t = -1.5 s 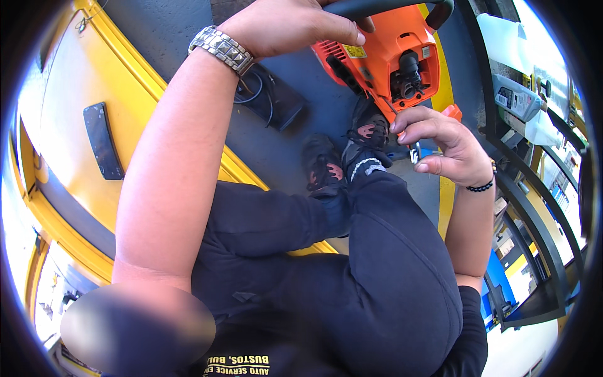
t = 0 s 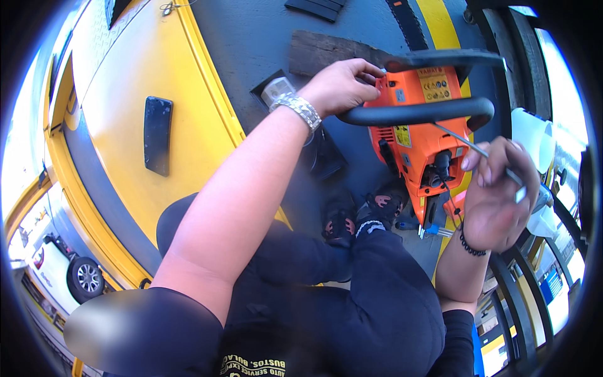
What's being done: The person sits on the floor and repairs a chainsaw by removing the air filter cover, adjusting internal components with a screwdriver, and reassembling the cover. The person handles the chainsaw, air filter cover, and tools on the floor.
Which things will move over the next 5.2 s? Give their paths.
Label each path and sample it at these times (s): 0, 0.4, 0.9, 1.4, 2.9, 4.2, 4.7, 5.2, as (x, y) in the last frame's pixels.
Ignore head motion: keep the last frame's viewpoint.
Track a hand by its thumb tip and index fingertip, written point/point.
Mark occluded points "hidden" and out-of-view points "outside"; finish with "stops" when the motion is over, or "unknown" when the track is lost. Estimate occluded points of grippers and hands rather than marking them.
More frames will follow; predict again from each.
silver L-shaped hex key: (481, 152) (456, 137) (430, 99) (417, 106) (431, 114) (407, 88) (393, 91) (395, 102)
left hand: (377, 92)/(380, 77) (381, 95)/(385, 77) (383, 93)/(385, 80) (381, 93)/(388, 87) (406, 112)/(402, 101) (377, 88)/(385, 80) (380, 92)/(375, 85) (383, 93)/(384, 97)
right hand: (521, 214)/(503, 140) (530, 190)/(510, 139) (433, 104)/(433, 97) (424, 113)/(426, 105) (434, 107)/(441, 119) (418, 115)/(430, 98) (405, 119)/(420, 96) (413, 117)/(420, 103)

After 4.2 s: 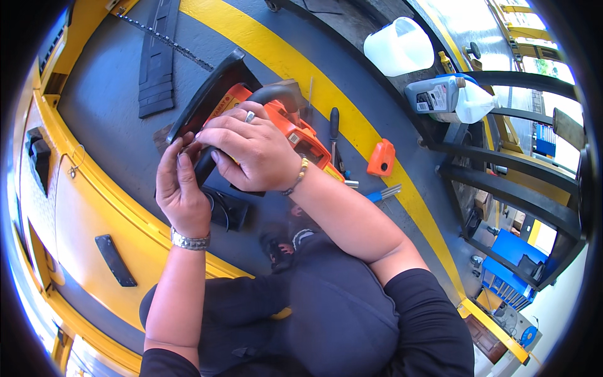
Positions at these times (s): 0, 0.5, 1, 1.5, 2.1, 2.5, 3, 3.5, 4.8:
silver L-shaped hex key: (196, 141) (193, 150) (197, 156) (199, 160) (191, 143) (191, 147) (186, 146) (184, 154) (188, 148)
left hand: (182, 158)/(186, 146) (190, 155)/(190, 151) (189, 157)/(195, 156) (206, 153)/(206, 149) (175, 146)/(200, 140) (178, 146)/(194, 136) (173, 147)/(183, 136) (182, 162)/(177, 135) (176, 150)/(186, 135)
right hand: (218, 150)/(201, 140) (212, 160)/(197, 143) (215, 155)/(205, 145) (217, 154)/(207, 142) (212, 158)/(196, 149) (202, 164)/(191, 146) (202, 162)/(200, 158) (216, 165)/(193, 167) (202, 158)/(201, 154)

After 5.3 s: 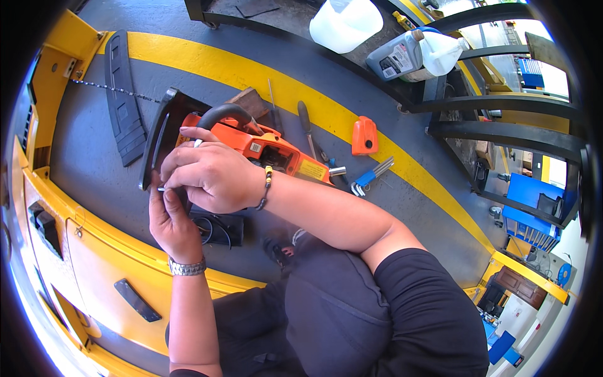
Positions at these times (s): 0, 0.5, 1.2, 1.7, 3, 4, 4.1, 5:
left hand: (166, 191)/(158, 171) (156, 191)/(171, 179) (166, 181)/(175, 174) (182, 186)/(174, 174) (162, 186)/(172, 171) (178, 185)/(170, 174) (179, 184)/(170, 175) (171, 191)/(165, 190)
right hand: (184, 189)/(172, 192) (185, 190)/(169, 189) (174, 189)/(183, 184) (173, 188)/(181, 185) (177, 194)/(162, 181) (172, 188)/(174, 184) (172, 187)/(174, 183) (191, 187)/(177, 176)

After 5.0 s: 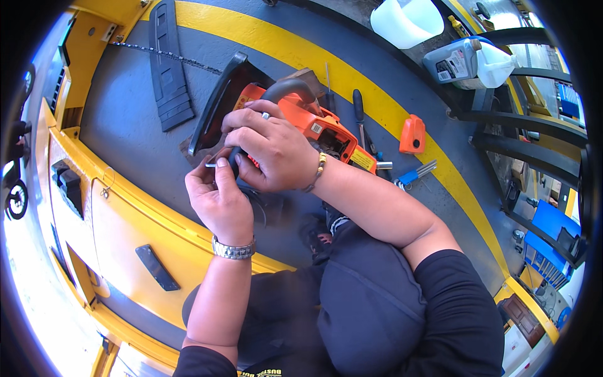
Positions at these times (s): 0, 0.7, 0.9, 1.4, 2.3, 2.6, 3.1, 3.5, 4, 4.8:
silver L-shaped hex key: (214, 160) (215, 158) (215, 157) (202, 150) (374, 182) (367, 177) (363, 183) (366, 189) (364, 183) (362, 187)
left hand: (218, 160)/(211, 158) (217, 171)/(213, 156) (216, 172)/(212, 152) (203, 170)/(201, 156) (381, 254)/(401, 231) (377, 241)/(386, 220) (369, 210)/(351, 188) (370, 211)/(370, 191) (366, 195)/(357, 173) (381, 212)/(382, 197)
right hand: (243, 158)/(231, 144) (243, 159)/(229, 146) (242, 158)/(227, 144) (364, 143)/(360, 126) (365, 184)/(361, 174) (360, 178)/(355, 171) (350, 181)/(356, 177) (346, 183)/(356, 182) (344, 185)/(345, 177) (350, 181)/(356, 180)

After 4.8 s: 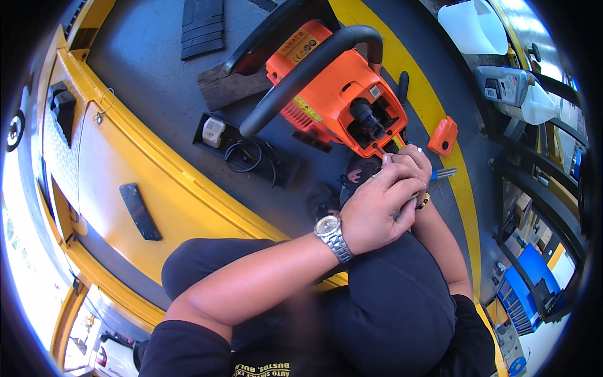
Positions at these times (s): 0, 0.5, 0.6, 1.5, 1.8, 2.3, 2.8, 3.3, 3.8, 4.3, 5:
silver L-shaped hex key: (398, 171) (402, 179) (407, 178) (403, 188) (403, 189) (402, 184) (401, 179) (403, 172) (402, 167) (402, 173) (404, 182)
left hand: (415, 204)/(422, 188) (400, 191)/(402, 182) (402, 185)/(404, 178) (402, 197)/(407, 185) (399, 193)/(401, 184) (398, 189)/(402, 177) (393, 177)/(395, 168) (395, 175)/(400, 163) (389, 165)/(396, 153) (388, 176)/(404, 163) (395, 184)/(401, 169)
right hand: (382, 160)/(390, 162) (377, 159)/(392, 169) (378, 161)/(393, 168) (398, 204)/(406, 188) (403, 203)/(404, 188) (414, 188)/(413, 167) (402, 197)/(420, 199) (406, 194)/(406, 169) (403, 200)/(414, 188) (409, 189)/(420, 179) (399, 199)/(406, 186)

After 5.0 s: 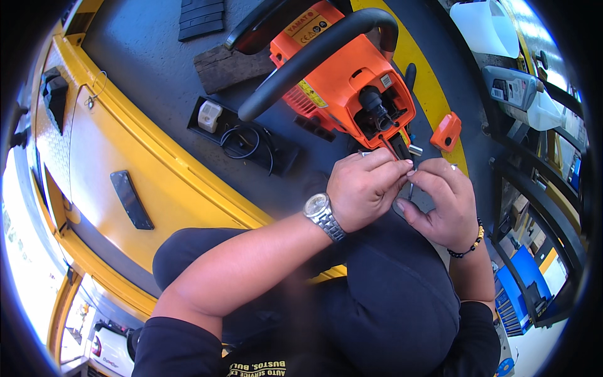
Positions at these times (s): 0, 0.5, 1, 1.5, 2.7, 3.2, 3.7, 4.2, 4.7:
silver L-shaped hex key: (411, 177) (410, 178) (413, 178) (414, 177) (417, 163) (416, 168) (420, 172) (425, 165) (445, 150)
left hand: (401, 178)/(408, 164) (400, 186)/(408, 170) (402, 191)/(413, 161) (406, 192)/(414, 162) (404, 186)/(410, 148) (409, 188)/(414, 149) (407, 177)/(417, 152) (406, 180)/(424, 143) (423, 174)/(434, 132)
right hand: (405, 195)/(414, 182) (412, 212)/(419, 190) (427, 167)/(424, 183) (432, 181)/(433, 166) (431, 176)/(446, 191) (427, 184)/(441, 200) (413, 203)/(423, 179) (421, 175)/(425, 159) (453, 154)/(452, 141)

